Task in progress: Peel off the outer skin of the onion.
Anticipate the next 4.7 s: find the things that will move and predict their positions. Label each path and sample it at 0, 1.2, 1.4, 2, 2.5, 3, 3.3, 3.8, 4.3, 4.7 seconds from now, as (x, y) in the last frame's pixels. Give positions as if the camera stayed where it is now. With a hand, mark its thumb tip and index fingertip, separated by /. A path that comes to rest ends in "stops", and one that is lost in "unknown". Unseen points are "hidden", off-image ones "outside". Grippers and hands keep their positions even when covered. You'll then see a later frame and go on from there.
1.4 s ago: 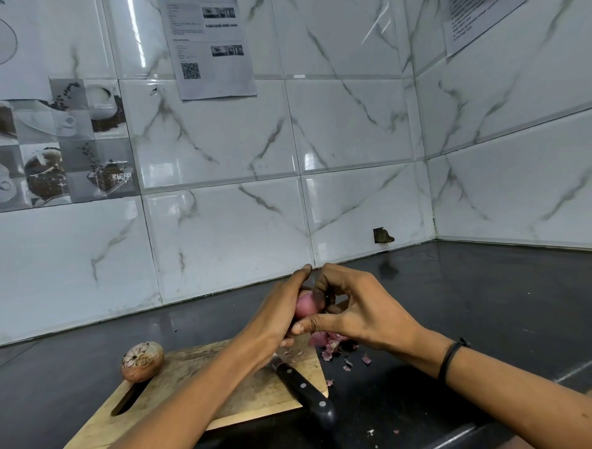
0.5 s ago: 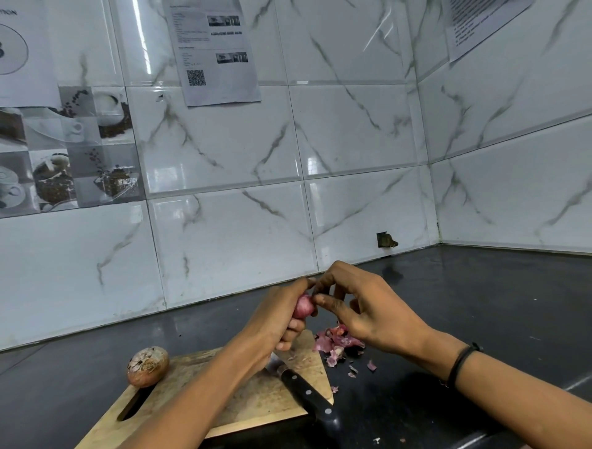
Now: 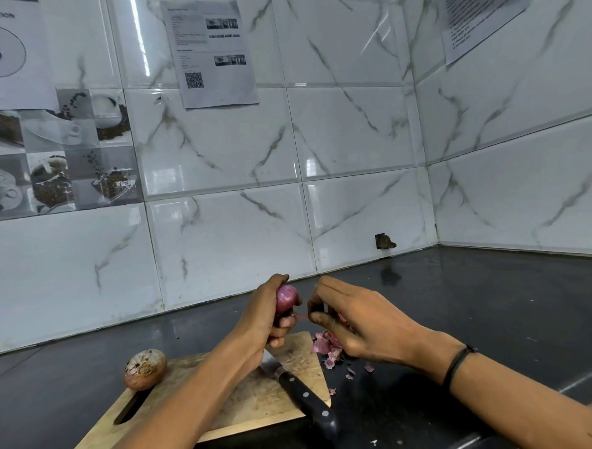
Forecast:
small red onion: (287, 298) (300, 311) (302, 311) (305, 312) (304, 307) (305, 311) (302, 308) (304, 311) (301, 309) (299, 304)
left hand: (287, 276)/(300, 305) (284, 268)/(315, 318) (291, 262)/(322, 317) (301, 263)/(319, 321) (309, 265)/(323, 314) (306, 270)/(324, 310) (303, 269)/(323, 314) (301, 268)/(317, 316) (300, 265)/(308, 324) (300, 257)/(311, 313)
right hand: (312, 314)/(313, 313) (313, 296)/(307, 290) (300, 323)/(299, 293) (301, 332)/(313, 300) (301, 323)/(318, 294) (299, 329)/(312, 290) (302, 320)/(312, 295) (301, 325)/(310, 297) (298, 321)/(315, 298) (304, 306)/(302, 283)

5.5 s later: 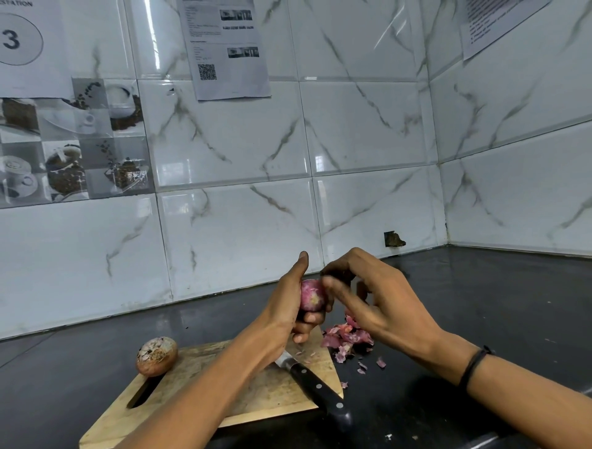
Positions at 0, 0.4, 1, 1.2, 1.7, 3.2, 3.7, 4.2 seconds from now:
small red onion: (312, 295) (316, 296) (309, 287) (309, 287) (319, 297) (300, 294) (305, 294) (307, 300)
left hand: (308, 250)/(325, 308) (318, 254)/(331, 311) (315, 245)/(330, 296) (314, 243)/(331, 290) (324, 248)/(347, 300) (289, 252)/(321, 304) (294, 252)/(330, 301) (303, 254)/(318, 313)
right hand: (326, 278)/(324, 275) (340, 269)/(337, 270) (334, 277)/(333, 270) (318, 298)/(326, 274) (311, 317)/(328, 285) (332, 298)/(335, 293) (317, 300)/(321, 288) (319, 305)/(326, 303)

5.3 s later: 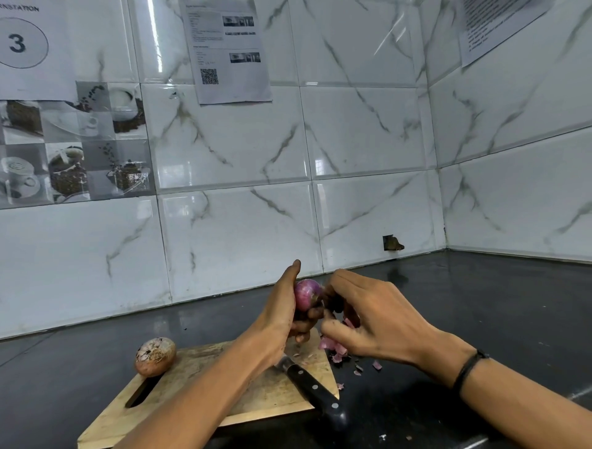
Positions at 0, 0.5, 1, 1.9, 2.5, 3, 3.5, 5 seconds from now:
small red onion: (308, 295) (322, 293) (323, 297) (322, 301) (324, 301) (322, 298) (321, 309) (314, 293)
left hand: (300, 261)/(328, 303) (321, 266)/(343, 298) (324, 267)/(344, 305) (322, 263)/(349, 309) (321, 274)/(336, 312) (320, 275)/(331, 306) (327, 277)/(343, 319) (318, 269)/(329, 302)
right hand: (321, 317)/(339, 310) (315, 315)/(331, 278) (315, 317)/(344, 290) (309, 322)/(329, 280) (313, 323)/(331, 278) (312, 320)/(338, 275) (309, 326)/(328, 292) (317, 311)/(329, 277)

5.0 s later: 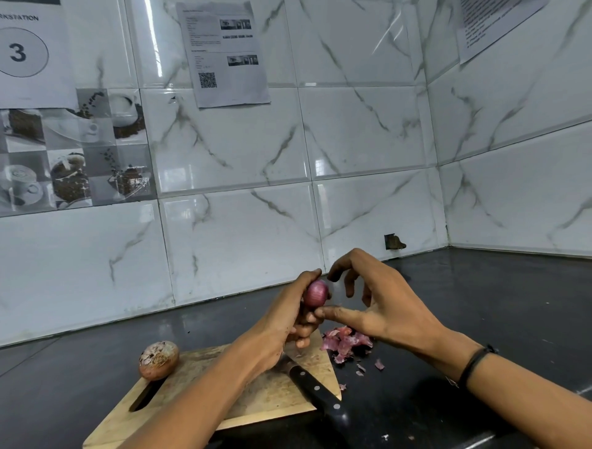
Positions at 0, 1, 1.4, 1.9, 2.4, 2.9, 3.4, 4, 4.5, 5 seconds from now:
small red onion: (314, 293) (320, 302) (322, 304) (318, 301) (319, 304) (318, 300) (317, 305) (320, 312) (316, 310) (305, 302)
left hand: (318, 270)/(330, 303) (320, 273)/(329, 314) (323, 272)/(334, 306) (320, 274)/(332, 300) (322, 277)/(335, 304) (315, 280)/(329, 304) (317, 275)/(331, 307) (322, 290)/(329, 319) (318, 284)/(322, 320) (305, 287)/(314, 313)
right hand: (317, 312)/(329, 277) (309, 325)/(327, 277) (310, 323)/(326, 287) (309, 325)/(333, 288) (308, 326)/(324, 288) (311, 317)/(328, 298) (308, 328)/(324, 289) (312, 329)/(321, 299) (310, 333)/(330, 295) (323, 300)/(319, 298)

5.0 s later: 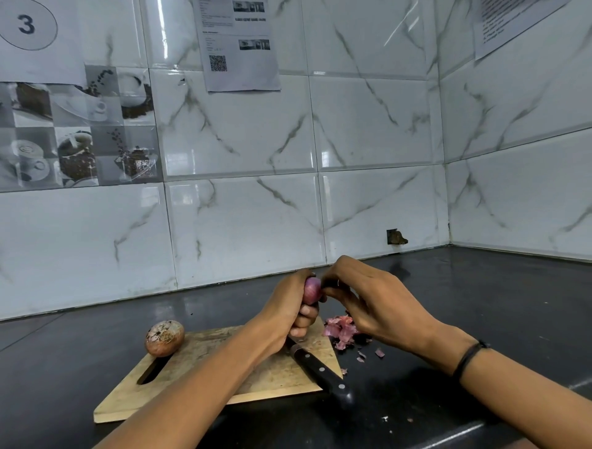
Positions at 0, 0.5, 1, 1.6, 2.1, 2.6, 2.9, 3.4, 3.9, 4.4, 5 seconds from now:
small red onion: (310, 290) (303, 280) (305, 282) (318, 281) (318, 283) (327, 295) (324, 296) (327, 300) (322, 295) (313, 294) (314, 287)
left hand: (309, 276)/(318, 301) (309, 256)/(320, 287) (310, 262)/(326, 287) (327, 245)/(333, 281) (320, 247)/(333, 292) (325, 254)/(341, 291) (317, 247)/(325, 280) (323, 280)/(330, 301) (316, 260)/(327, 280) (311, 260)/(321, 293) (313, 253)/(329, 286)
right hand: (328, 289)/(325, 286) (333, 298)/(328, 294) (332, 284)/(331, 289) (322, 298)/(323, 264) (331, 280)/(326, 272) (319, 318)/(339, 283) (315, 322)/(331, 278) (315, 325)/(328, 286) (316, 323)/(334, 279) (323, 291)/(328, 286) (339, 272)/(339, 273)

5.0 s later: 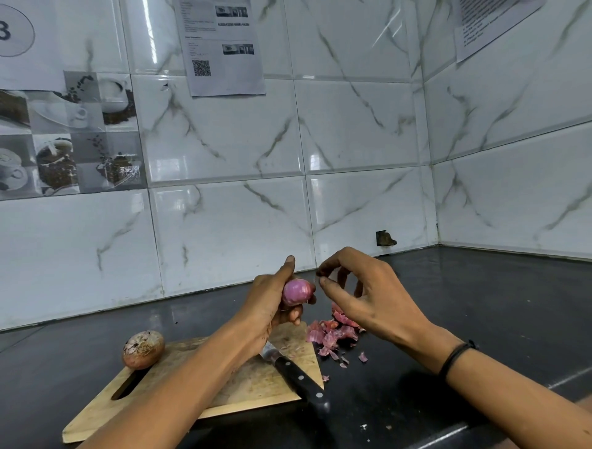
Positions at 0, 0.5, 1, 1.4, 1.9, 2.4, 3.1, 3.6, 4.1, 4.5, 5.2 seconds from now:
small red onion: (297, 292) (301, 293) (302, 298) (304, 300) (303, 298) (306, 301) (300, 299) (291, 297) (287, 293) (299, 291) (311, 300)
left hand: (296, 257)/(313, 290) (300, 252)/(318, 285) (308, 254)/(332, 291) (298, 249)/(326, 296) (299, 250)/(320, 301) (300, 254)/(322, 297) (296, 255)/(317, 295) (286, 256)/(300, 298) (274, 255)/(301, 289) (282, 250)/(321, 297) (306, 255)/(328, 295)
right hand: (321, 276)/(321, 278) (300, 312)/(310, 282) (297, 321)/(311, 289) (297, 325)/(310, 294) (306, 314)/(321, 311) (301, 319)/(307, 294) (301, 307)/(302, 284) (305, 310)/(306, 304) (314, 286)/(311, 291) (314, 279)/(310, 283) (312, 296)/(315, 291)

